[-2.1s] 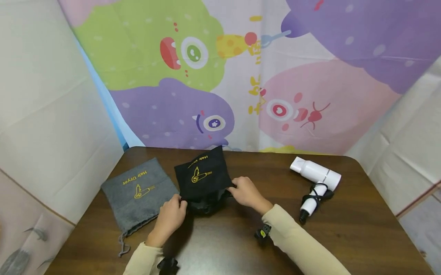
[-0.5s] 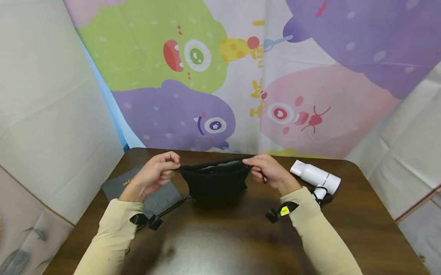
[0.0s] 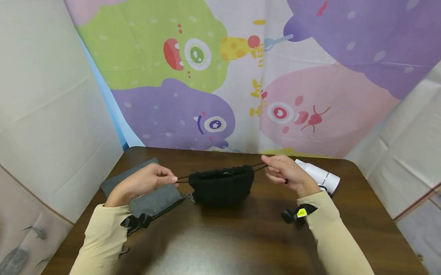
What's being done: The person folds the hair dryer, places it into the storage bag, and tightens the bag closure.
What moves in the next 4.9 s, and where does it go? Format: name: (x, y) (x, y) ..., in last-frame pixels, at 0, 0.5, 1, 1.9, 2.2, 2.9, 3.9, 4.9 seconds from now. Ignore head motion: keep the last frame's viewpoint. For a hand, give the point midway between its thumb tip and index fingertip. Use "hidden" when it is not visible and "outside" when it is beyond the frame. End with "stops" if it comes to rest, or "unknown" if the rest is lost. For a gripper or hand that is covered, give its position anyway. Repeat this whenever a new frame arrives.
black drawstring bag: (222, 187) (223, 195) (229, 206) (228, 212) (228, 211) (237, 201) (248, 184) (248, 183)
left hand: (179, 179) (164, 198) (164, 212) (198, 199) (204, 198) (218, 187) (230, 175) (237, 170)
right hand: (267, 165) (298, 188) (311, 204) (261, 189) (252, 189) (250, 184) (260, 172) (265, 175)

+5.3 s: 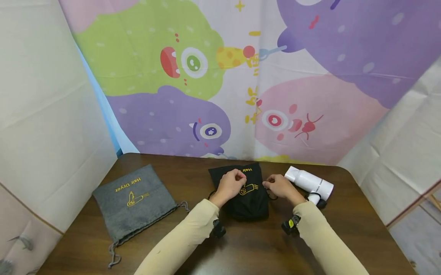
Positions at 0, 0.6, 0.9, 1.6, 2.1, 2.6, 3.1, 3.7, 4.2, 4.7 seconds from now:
white folding hair dryer: (313, 189) (313, 189) (313, 189) (313, 189) (313, 189) (311, 190) (310, 191) (307, 192) (303, 192) (299, 188)
left hand: (242, 177) (253, 175) (258, 174) (268, 177) (273, 180) (273, 183) (275, 185) (281, 187) (278, 180) (274, 175)
right hand: (261, 181) (269, 180) (279, 180) (304, 191) (307, 200) (304, 202) (303, 202) (302, 202) stops

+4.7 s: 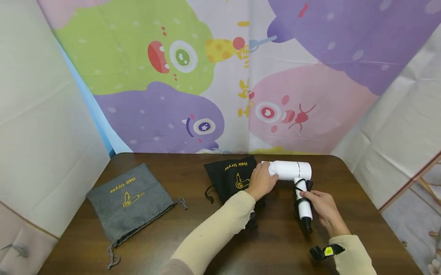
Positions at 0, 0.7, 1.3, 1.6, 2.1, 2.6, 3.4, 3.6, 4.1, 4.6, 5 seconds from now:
white folding hair dryer: (294, 180) (288, 178) (284, 176) (280, 174) (273, 174) (265, 174) (256, 177) (254, 178) (248, 182) (242, 186) (237, 190)
left hand: (269, 168) (258, 159) (254, 159) (251, 159) (243, 161) (236, 163) (231, 169) (229, 172) (226, 172) (224, 178) (225, 183)
right hand: (295, 190) (293, 189) (290, 187) (287, 186) (283, 182) (273, 181) (267, 181) (265, 183) (261, 185) (256, 189) (253, 192)

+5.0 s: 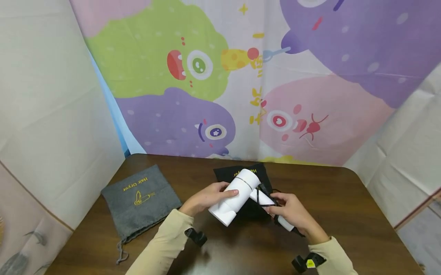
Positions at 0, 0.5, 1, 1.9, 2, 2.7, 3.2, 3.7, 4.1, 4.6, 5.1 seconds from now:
white folding hair dryer: (245, 195) (242, 198) (241, 199) (236, 197) (235, 197) (239, 198) (238, 199) (238, 201) (238, 202) (236, 198) (232, 194)
left hand: (234, 188) (233, 193) (231, 193) (227, 189) (227, 190) (230, 186) (228, 188) (231, 191) (230, 192) (228, 188) (224, 184)
right hand: (262, 199) (258, 200) (259, 199) (254, 205) (253, 205) (248, 202) (246, 201) (244, 199) (244, 200) (242, 198) (240, 195)

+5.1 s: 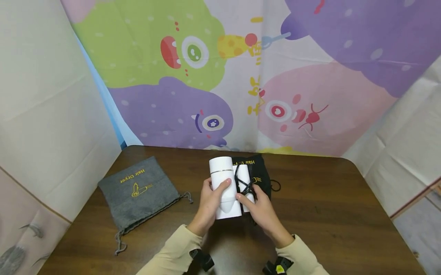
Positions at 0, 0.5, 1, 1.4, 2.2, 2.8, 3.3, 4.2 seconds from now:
white folding hair dryer: (229, 186) (223, 185) (217, 188) (214, 190) (218, 190) (217, 192) stops
left hand: (222, 176) (215, 175) (210, 178) (205, 181) (195, 186) (178, 192) (167, 202) (164, 203)
right hand: (238, 187) (235, 189) (228, 191) stops

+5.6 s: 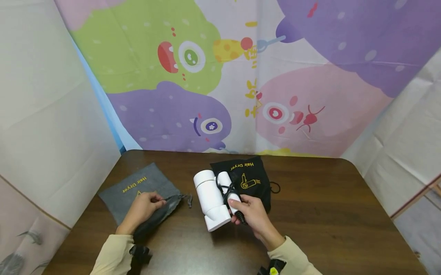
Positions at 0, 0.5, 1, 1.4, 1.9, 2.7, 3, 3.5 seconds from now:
white folding hair dryer: (216, 199) (211, 205) (205, 212) (203, 215) (201, 223) (200, 230) stops
grey drawstring bag: (140, 199) (147, 203) (154, 206) (160, 208) (166, 208) (171, 206) (180, 203) (187, 199)
left hand: (166, 199) (173, 192) (180, 186) (184, 183) (193, 186) (203, 188) (207, 190) (206, 199)
right hand: (226, 199) (221, 204) (217, 208) (213, 211) (208, 216) (204, 224) (202, 225) (207, 214)

